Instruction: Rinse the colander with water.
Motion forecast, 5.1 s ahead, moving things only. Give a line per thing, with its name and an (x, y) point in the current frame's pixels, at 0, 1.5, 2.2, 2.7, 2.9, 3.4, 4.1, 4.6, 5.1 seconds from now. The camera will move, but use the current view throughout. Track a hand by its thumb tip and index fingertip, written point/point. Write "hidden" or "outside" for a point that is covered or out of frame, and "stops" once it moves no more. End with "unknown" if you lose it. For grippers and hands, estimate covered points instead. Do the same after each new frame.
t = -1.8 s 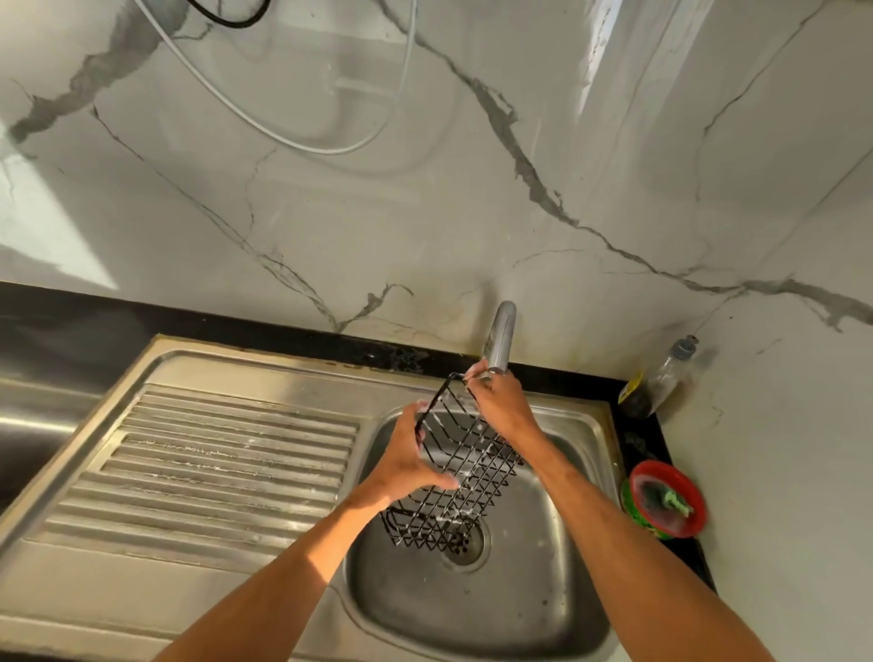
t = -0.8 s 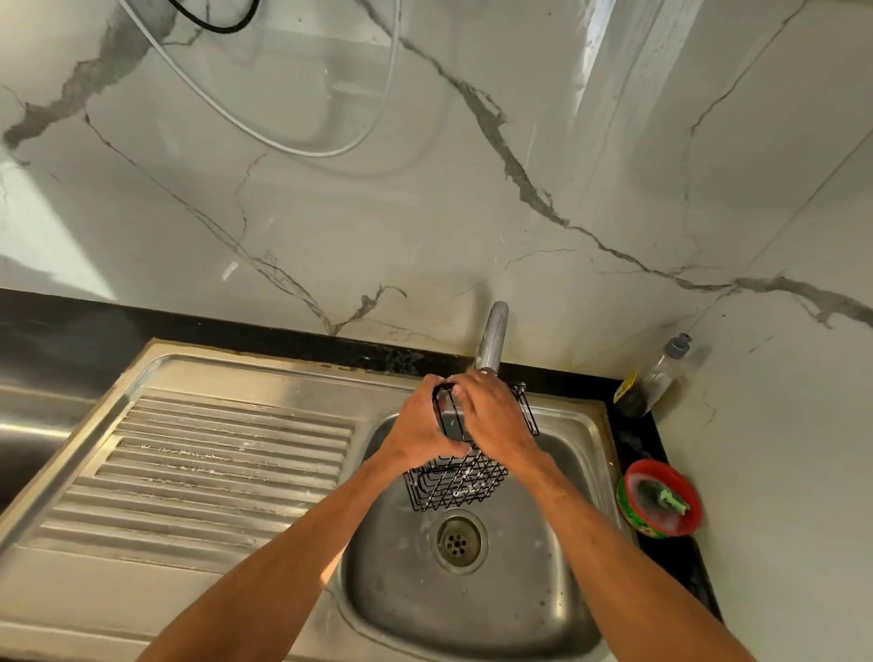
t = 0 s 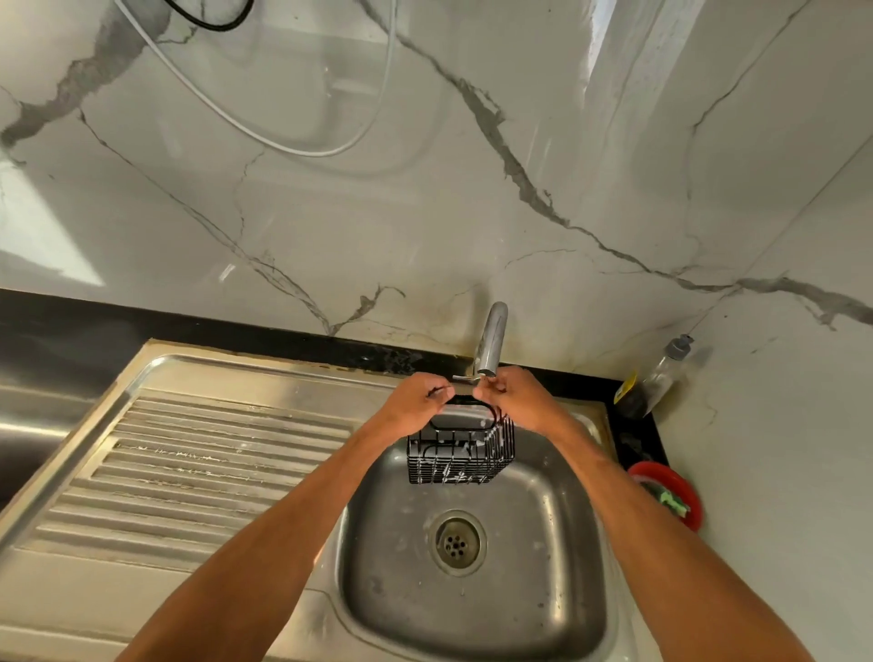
left hand: (453, 392)/(442, 413) (462, 387)/(457, 403) (454, 394)/(450, 401) (467, 399)/(463, 408) (460, 395)/(461, 403) (465, 414)/(474, 419) (460, 400)/(471, 410) (458, 393)/(463, 404) (452, 390)/(446, 401)
right hand: (476, 392)/(482, 404) (468, 397)/(467, 408) (480, 393)/(480, 404) (474, 385)/(479, 397) (481, 385)/(483, 395) (465, 402)/(478, 401) (465, 377)/(477, 403) (480, 380)/(491, 404) (483, 401)/(488, 414)

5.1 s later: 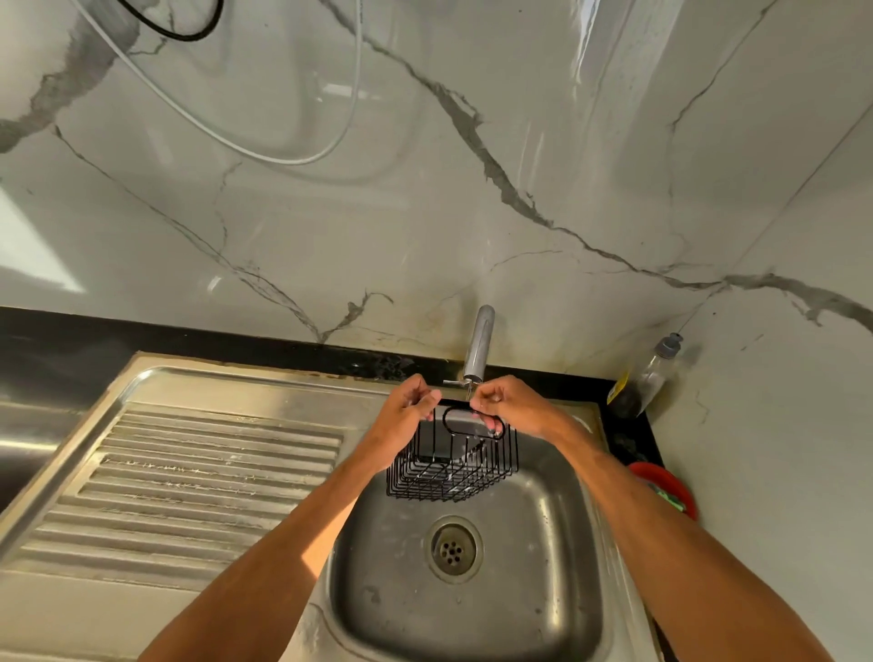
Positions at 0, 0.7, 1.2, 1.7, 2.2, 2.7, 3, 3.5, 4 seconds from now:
black wire basket colander: (453, 456) (454, 454) (450, 456) (455, 462) (455, 459) (461, 448) (455, 440) (440, 448) (440, 481)
left hand: (438, 396)/(432, 407) (444, 407)/(443, 417) (445, 413)/(444, 422) (437, 394)/(431, 410) (435, 390)/(423, 403) (436, 408)/(432, 414) (432, 410)/(423, 411) (427, 408)/(431, 419) (412, 424)/(413, 437)
right hand: (469, 405)/(475, 418) (461, 399)/(466, 408) (455, 398)/(460, 409) (460, 395)/(453, 405) (476, 415)/(472, 422) (471, 410)/(471, 421) (467, 402)/(470, 418) (476, 389)/(470, 391) (477, 375)/(464, 392)

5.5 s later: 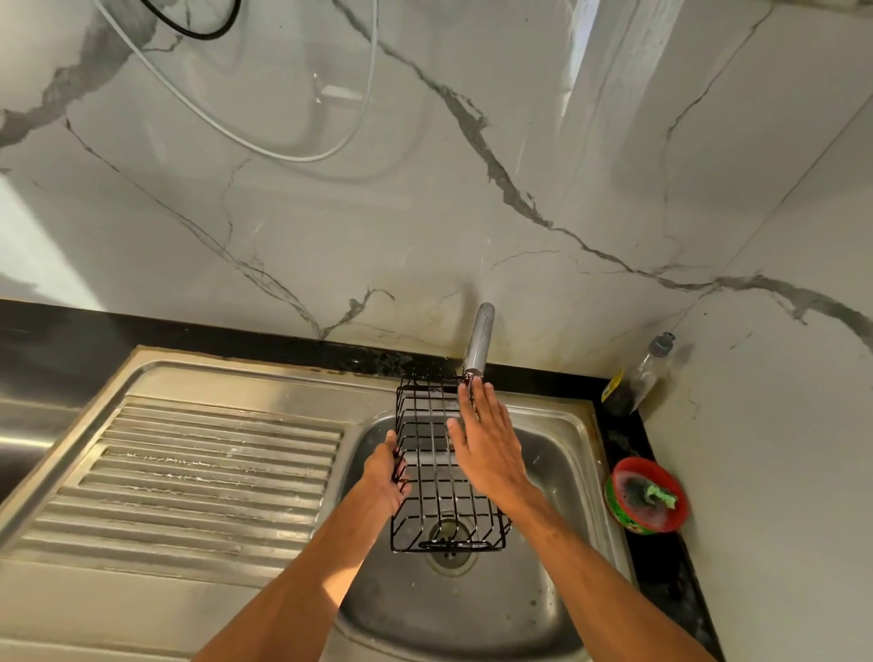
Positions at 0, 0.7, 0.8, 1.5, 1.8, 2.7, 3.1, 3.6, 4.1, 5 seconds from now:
black wire basket colander: (447, 468) (452, 481) (452, 486) (452, 476) (459, 476) (438, 461) (421, 447) (435, 471) (430, 474) (439, 457)
left hand: (395, 436)/(401, 459) (393, 428)/(416, 453) (427, 423)/(407, 430) (443, 435)/(408, 416) (468, 446)/(412, 413) (433, 426)/(383, 395) (402, 417)/(374, 405) (395, 436)/(399, 442) (395, 444)/(405, 461) (412, 440)/(438, 457)
right hand: (455, 419)/(467, 384) (484, 391)/(469, 389) (481, 393)/(466, 391) (417, 421)/(426, 379) (443, 417)/(442, 380) (446, 406)/(448, 370) (455, 414)/(456, 378) (459, 372)/(456, 361) (455, 423)/(448, 390) (482, 409)/(470, 405)

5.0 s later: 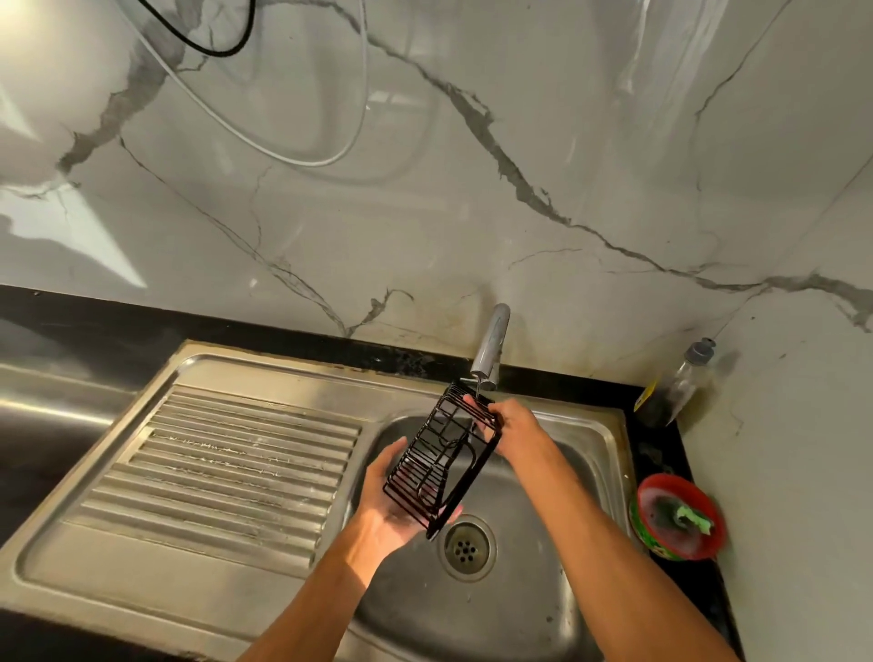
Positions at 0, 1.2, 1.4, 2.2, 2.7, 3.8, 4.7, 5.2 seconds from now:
black wire basket colander: (445, 459) (443, 452) (441, 445) (422, 450) (430, 457) (392, 392) (407, 408) (406, 425)
left hand: (416, 440)/(446, 459) (414, 413)/(391, 427) (405, 405)/(386, 425) (362, 406)/(393, 451) (419, 447)/(405, 427) (393, 359)/(389, 337) (408, 372)/(405, 352) (409, 391)/(408, 372)
right hand: (492, 412)/(479, 407) (487, 394)/(468, 401) (484, 386)/(464, 400) (456, 395)/(452, 370) (491, 408)/(486, 396) (458, 405)/(461, 400) (465, 418)/(468, 417) (464, 440)/(467, 439)

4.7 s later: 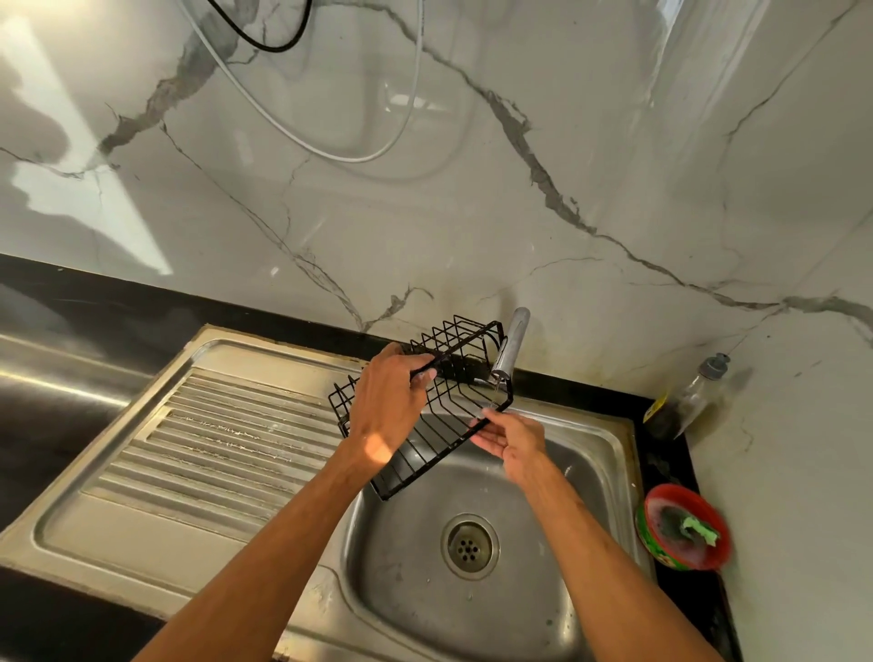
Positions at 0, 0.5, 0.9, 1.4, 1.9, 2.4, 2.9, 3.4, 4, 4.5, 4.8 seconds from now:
black wire basket colander: (426, 403) (423, 420) (432, 442) (438, 436) (420, 407) (425, 392) (421, 377) (422, 369) (430, 379) (426, 375) (425, 369)
left hand: (432, 367)/(429, 347) (431, 386)/(430, 368) (431, 398)/(427, 384) (405, 410)/(365, 348) (389, 380)/(370, 332) (388, 355)/(374, 310) (380, 349)/(362, 302) (387, 342)/(365, 294) (393, 353)/(373, 306) (387, 350)/(364, 304) (384, 345)/(357, 301)
right hand: (480, 417)/(482, 416) (477, 439)/(479, 438) (500, 443)/(503, 434) (499, 472)/(500, 460) (472, 456)/(478, 454) (486, 412)/(488, 406) (476, 410)/(479, 407) (483, 403)/(485, 402) (483, 417)/(484, 416) (470, 439)/(475, 428) (467, 432)/(473, 425)

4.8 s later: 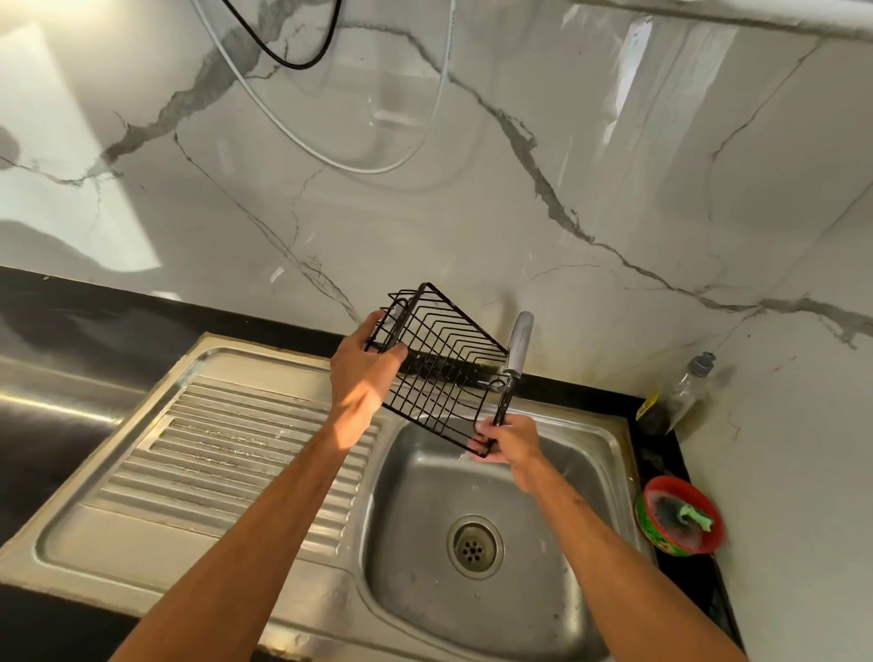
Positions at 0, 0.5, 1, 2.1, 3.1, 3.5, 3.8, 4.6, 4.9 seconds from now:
black wire basket colander: (438, 370) (433, 364) (432, 367) (426, 417) (436, 405) (436, 396) (437, 387) (452, 394) (448, 390)
left hand: (402, 347)/(375, 305) (396, 348)/(365, 308) (389, 366)/(356, 321) (431, 391)/(407, 341) (456, 386)/(422, 331) (449, 380)/(410, 329) (449, 374)/(407, 323) (472, 380)/(416, 341) (469, 375)/(409, 340)
right hand: (476, 431)/(481, 424) (477, 433)/(477, 421) (484, 425)/(483, 418) (491, 396)/(486, 398) (479, 409)/(478, 405) (474, 408)/(475, 401) (466, 413)/(470, 407) (480, 416)/(480, 409) (472, 446)/(471, 432)

